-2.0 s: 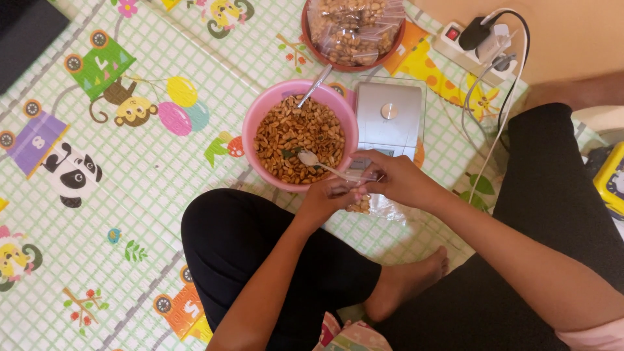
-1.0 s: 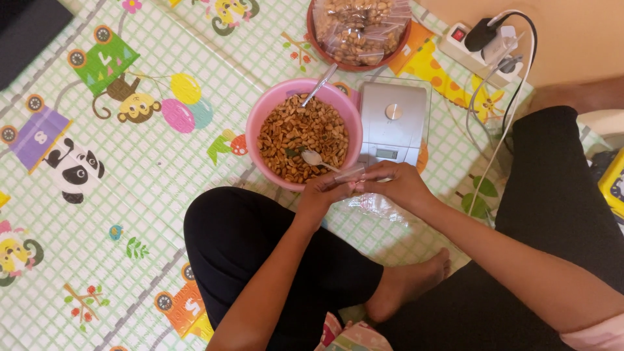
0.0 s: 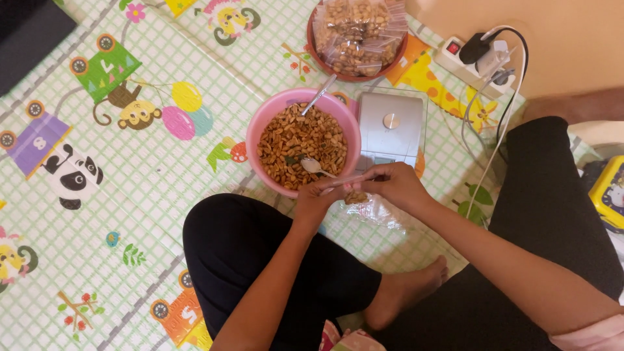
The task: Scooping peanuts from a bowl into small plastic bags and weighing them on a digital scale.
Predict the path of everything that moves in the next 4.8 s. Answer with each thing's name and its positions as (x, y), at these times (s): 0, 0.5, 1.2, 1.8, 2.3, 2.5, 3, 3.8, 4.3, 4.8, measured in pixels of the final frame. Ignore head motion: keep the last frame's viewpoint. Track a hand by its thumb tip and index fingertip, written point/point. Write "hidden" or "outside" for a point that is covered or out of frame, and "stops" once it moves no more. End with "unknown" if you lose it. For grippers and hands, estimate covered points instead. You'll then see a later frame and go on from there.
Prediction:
left hand: (348, 186)/(346, 179) (355, 194)/(352, 184) (347, 185)/(344, 179) (346, 183)/(343, 179) (349, 188)/(345, 182) (347, 185)/(344, 180) (354, 191)/(350, 186) (343, 186)/(343, 182) (343, 184)/(344, 181) (357, 198)/(350, 186)
right hand: (359, 188)/(360, 182) (356, 188)/(354, 177) (354, 188)/(353, 181) (362, 180)/(357, 179) (359, 186)/(356, 186) (361, 182)/(354, 182) (358, 189)/(354, 185) (369, 184)/(364, 184) (365, 194)/(364, 173) (363, 202)/(365, 183)

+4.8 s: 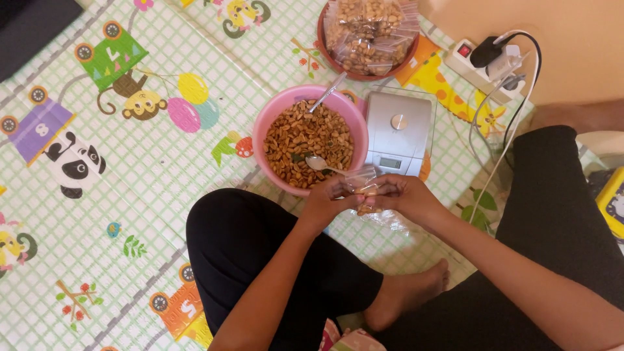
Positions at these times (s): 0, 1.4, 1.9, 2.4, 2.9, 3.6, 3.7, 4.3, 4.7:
small clear bag filled with peanuts: (364, 192) (360, 185) (406, 140) (402, 125) (402, 125) (402, 125) (402, 125) (406, 115) (401, 116)
left hand: (361, 200)/(353, 188) (367, 202)/(362, 187) (352, 189)/(352, 178) (338, 183)/(339, 196) (331, 177)/(326, 197) (333, 181)/(329, 200) (332, 181)/(329, 199) (288, 136)/(287, 163) (266, 123)/(265, 143)
right hand: (367, 204)/(368, 185) (370, 200)/(369, 184) (411, 143)/(418, 137) (451, 198)/(457, 197) (443, 199)/(447, 196) (445, 200)/(447, 197) (444, 199)/(447, 195) (406, 123)/(426, 108) (399, 132)/(420, 111)

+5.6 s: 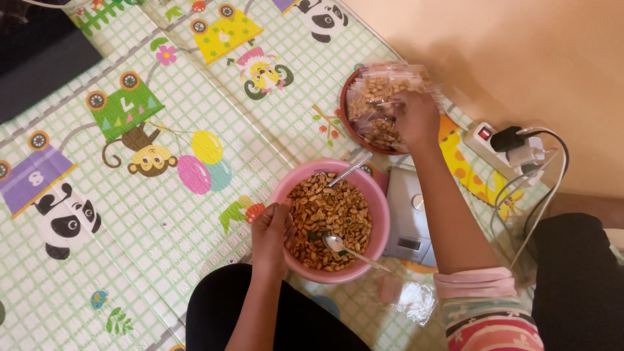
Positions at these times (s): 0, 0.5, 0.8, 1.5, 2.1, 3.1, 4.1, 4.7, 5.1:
small clear zip bag: hidden hidden hidden hidden (401, 279) (406, 289) (380, 277) (371, 266) (365, 259)
left hand: (285, 203)/(282, 226) (282, 203)/(277, 226) (277, 196)/(275, 221) (283, 207)/(283, 230) (301, 209)/(294, 235) (333, 235)/(329, 253) (385, 285)/(374, 276) (361, 264)/(365, 256) (365, 264)/(364, 252)
right hand: (394, 111)/(393, 102) (451, 177)/(461, 171) (425, 280)/(428, 271) (409, 283)/(413, 275) (398, 282)/(409, 270) (414, 284)/(415, 272) (384, 273)/(393, 263) (375, 268)/(382, 258) (371, 270)/(377, 260)

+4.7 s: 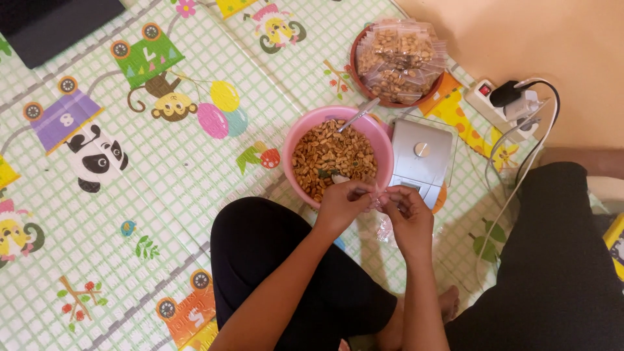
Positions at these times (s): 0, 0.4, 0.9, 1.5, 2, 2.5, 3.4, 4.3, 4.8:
small clear zip bag: (378, 198) (373, 190) (357, 173) (365, 173) (369, 178) (368, 184) (370, 188) (380, 210) (329, 167)
small metal spoon: (343, 181) (343, 181) (343, 181) (343, 181) (343, 181) (343, 181) (343, 181) (343, 181) (369, 194)
left hand: (369, 196)/(373, 191) (373, 195)/(373, 187) (361, 177)/(361, 170) (359, 173)/(359, 164) (373, 181)/(375, 169) (358, 177)/(350, 162) (354, 176)/(351, 172) (384, 229)/(387, 193) (346, 172)/(329, 154)
right hand: (382, 199)/(388, 190) (379, 199)/(384, 189) (377, 178)/(378, 182) (377, 175)/(368, 175) (376, 181)/(371, 176) (384, 195)/(391, 185) (384, 204)/(391, 186) (385, 217)/(383, 201) (385, 200)/(400, 191)

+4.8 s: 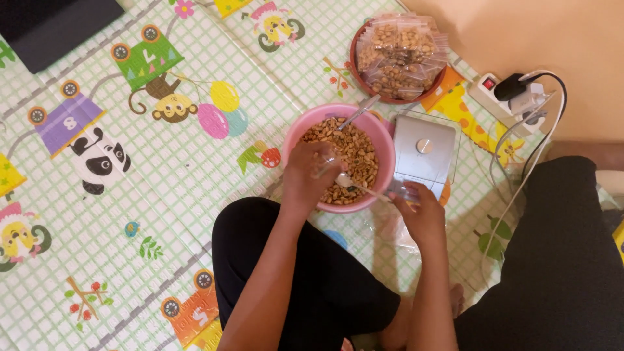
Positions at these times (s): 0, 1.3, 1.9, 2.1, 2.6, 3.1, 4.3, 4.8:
small clear zip bag: (330, 164) (296, 151) (297, 152) (298, 152) (296, 152) (292, 151) (341, 163) (338, 162)
small metal spoon: (369, 191) (342, 159) (343, 155) (342, 155) (337, 155) (336, 160) (360, 163) (364, 161)
left hand: (348, 169)/(330, 150) (310, 145)/(291, 134) (316, 148)/(295, 134) (317, 150)/(295, 135) (311, 146)/(293, 133) (306, 143)/(291, 132) (354, 172)/(350, 144) (352, 171)/(347, 144)
right hand: (389, 196)/(404, 186) (358, 156)/(351, 154) (356, 150)/(349, 151) (354, 149)/(347, 150) (349, 148)/(343, 151) (349, 152)/(342, 155) (362, 163)/(359, 159) (371, 160)/(369, 154)

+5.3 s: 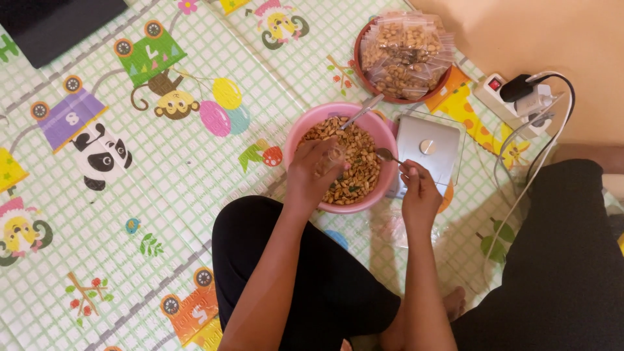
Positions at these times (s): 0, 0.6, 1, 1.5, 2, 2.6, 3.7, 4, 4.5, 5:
small clear zip bag: (333, 159) (335, 158) (335, 158) (335, 158) (335, 158) (338, 161) (354, 185) (359, 179) (367, 172) (367, 178)
small metal spoon: (398, 162) (389, 170) (387, 169) (385, 163) (380, 165) (390, 164) (373, 180) (386, 181) (408, 177) (405, 183)
left hand: (347, 165)/(336, 138) (346, 164)/(334, 138) (346, 165)/(334, 139) (346, 166)/(335, 137) (345, 164)/(335, 137) (351, 169)/(339, 142) (368, 188)/(370, 168) (380, 195)/(357, 140) (350, 172)/(345, 149) (355, 179)/(349, 152)
right hand: (415, 170)/(408, 163) (409, 174)/(402, 169) (403, 174)/(399, 167) (399, 170)/(397, 164) (399, 170)/(395, 165) (416, 173)/(409, 167) (390, 175)/(380, 174) (410, 178)/(400, 178) (437, 180)/(428, 178) (432, 183)/(421, 182)

